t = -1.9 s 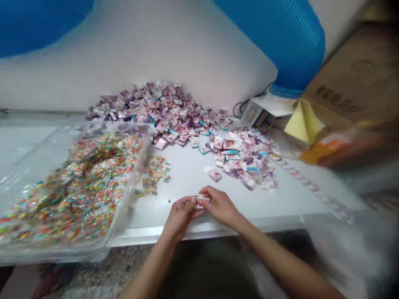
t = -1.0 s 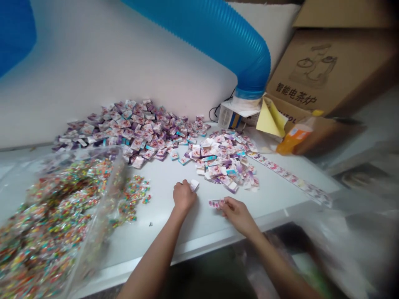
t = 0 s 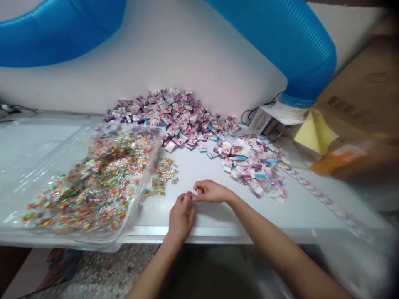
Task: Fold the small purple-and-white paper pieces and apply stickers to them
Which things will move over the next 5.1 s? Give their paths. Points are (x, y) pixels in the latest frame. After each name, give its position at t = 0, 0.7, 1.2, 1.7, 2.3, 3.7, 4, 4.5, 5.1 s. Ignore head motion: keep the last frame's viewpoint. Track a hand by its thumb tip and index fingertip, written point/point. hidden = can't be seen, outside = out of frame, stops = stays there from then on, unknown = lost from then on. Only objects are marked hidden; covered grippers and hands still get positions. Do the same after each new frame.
small purple-and-white paper box: (191, 197) (181, 201) (197, 201) (198, 203) (197, 203) (194, 204) (196, 201) (193, 203) (203, 211)
small clear packet of colorful beads: (175, 168) (179, 170) (198, 194) hidden hidden hidden hidden hidden hidden
left hand: (190, 206)/(193, 194) (182, 209)/(181, 198) (197, 204)/(196, 193) (200, 205)/(195, 195) (202, 208)/(196, 197) (195, 206)/(194, 200) (193, 208)/(195, 202) (193, 207)/(196, 203) (192, 205)/(188, 193)
right hand: (194, 196)/(196, 193) (179, 170)/(179, 170) (201, 194)/(196, 194) (203, 198)/(201, 200) (201, 198)/(201, 203) (199, 204)/(196, 209) (205, 206)/(195, 204) stops

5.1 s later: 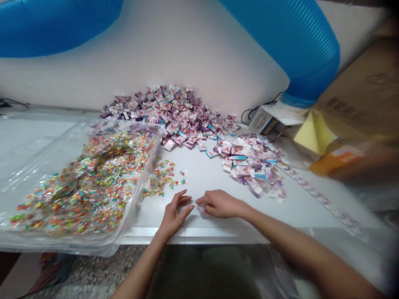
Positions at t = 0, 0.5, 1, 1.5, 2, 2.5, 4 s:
nail sticker sheet with dark ovals: hidden (292, 171) (296, 174) (266, 193) (208, 230) (214, 220) (209, 215)
left hand: (191, 204)/(187, 192) (190, 199)/(187, 193) (191, 199)/(188, 193) (222, 191)/(228, 178) (215, 195)/(218, 204) (215, 209)/(213, 211) (216, 206)/(212, 215)
right hand: (202, 208)/(195, 206) (291, 168)/(297, 166) (313, 182)/(309, 186) (233, 194)/(223, 187) (215, 188)/(214, 189) (212, 201)/(207, 196) (217, 197)/(217, 199)

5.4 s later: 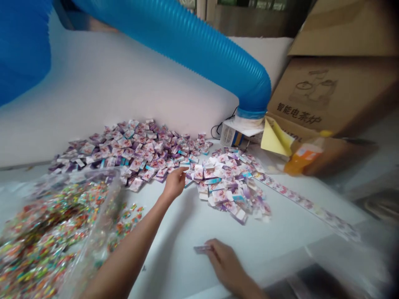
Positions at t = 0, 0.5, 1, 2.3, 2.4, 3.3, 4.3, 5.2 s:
nail sticker sheet with dark ovals: (202, 248) (202, 247) (201, 246) (166, 263) (165, 262) hidden hidden hidden
small purple-and-white paper box: hidden (192, 172) (190, 179) (167, 262) (167, 263) (149, 273) (164, 273) (159, 280)
left hand: (186, 173)/(188, 170) (193, 161)/(192, 160) (189, 180)/(191, 174) (166, 272)/(163, 251) (166, 274)/(161, 253) (147, 289)/(144, 269) (167, 279)/(159, 264) (149, 288)/(151, 281)

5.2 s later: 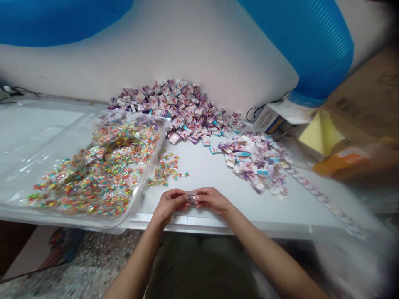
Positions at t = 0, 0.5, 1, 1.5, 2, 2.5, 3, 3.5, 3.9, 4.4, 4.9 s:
small purple-and-white paper box: (191, 199) (189, 196) (189, 195) (186, 197) (195, 172) hidden hidden hidden hidden hidden hidden
small purple-and-white paper box: hidden hidden hidden hidden hidden (223, 141) (189, 188) (197, 189) (195, 188) (194, 191) (194, 191)
nail sticker sheet with purple and yellow ovals: hidden hidden hidden hidden hidden hidden hidden (295, 171) (295, 169) (253, 160) (222, 225)
left hand: (190, 196)/(187, 196) (190, 195)/(187, 194) (191, 197)/(189, 193) (186, 198)/(184, 187) (185, 194)/(182, 187) (188, 189)/(187, 188) (196, 192)/(191, 185) (198, 185)/(194, 189) (193, 188)/(184, 184) (246, 188)/(242, 177) (220, 185)/(220, 188)
right hand: (194, 197)/(190, 197) (193, 194)/(188, 192) (196, 198)/(189, 198) (192, 199)/(184, 194) (199, 173)/(194, 174) (223, 147)/(220, 143) (228, 174)/(222, 171) (299, 180)/(304, 179) (306, 180)/(309, 180) (258, 171)/(249, 170) (234, 205)/(221, 202)

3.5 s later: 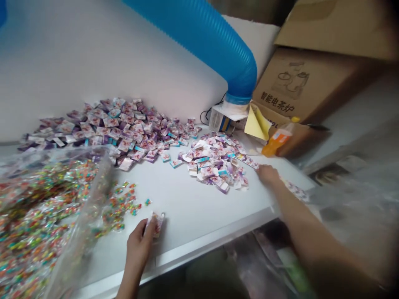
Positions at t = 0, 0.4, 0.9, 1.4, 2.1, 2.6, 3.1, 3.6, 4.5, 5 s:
small purple-and-white paper box: (156, 224) (157, 222) (143, 237) stops
nail sticker sheet with purple and yellow ovals: (251, 163) (249, 162) (197, 178) (180, 270) (171, 257) (169, 258) (171, 253) (173, 246) (168, 246) (171, 237)
left hand: (156, 218)/(157, 223) (153, 224)/(145, 220) (198, 211)/(196, 197) (169, 219)/(175, 218) (170, 233)/(174, 234) (172, 234)/(170, 226) (172, 241)/(173, 241) (171, 235)/(171, 237) (163, 235)/(166, 228) (163, 236)/(160, 230)
right hand: (255, 170)/(259, 167) (259, 169)/(261, 168) (200, 191)/(195, 191) (191, 235)/(174, 240) (177, 236)/(183, 235) (172, 231)/(164, 230) (174, 233)/(174, 238) (174, 231)/(173, 235) (173, 242)/(171, 245) (169, 237)/(169, 231)

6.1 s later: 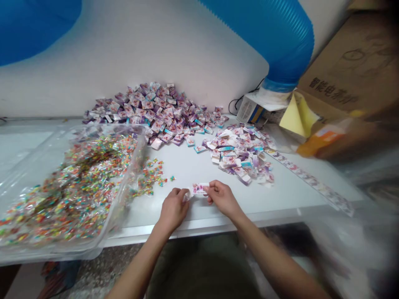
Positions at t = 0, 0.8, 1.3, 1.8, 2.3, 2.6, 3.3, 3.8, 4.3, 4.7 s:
small purple-and-white paper box: (186, 196) (171, 207) (157, 208) (168, 206) (167, 207) (163, 208) (166, 211) (164, 207) (162, 209) (164, 205)
small clear packet of colorful beads: (172, 178) (172, 178) (172, 182) (178, 197) hidden hidden hidden hidden hidden hidden
left hand: (184, 202)/(189, 192) (183, 208)/(183, 200) (173, 206)/(170, 199) (181, 203)/(179, 196) (183, 204)/(177, 196) (181, 209)/(178, 202) (175, 208)/(173, 204) (175, 206)/(176, 200) (173, 211)/(177, 205) (172, 209)/(176, 201)
right hand: (204, 187)/(207, 192) (186, 200)/(187, 197) (176, 178)/(175, 179) (183, 195)/(181, 196) (184, 196)/(182, 195) (181, 200)/(184, 209) (180, 207)/(177, 203) (180, 202)/(173, 204) (186, 212)/(175, 208) (183, 208)/(175, 203)

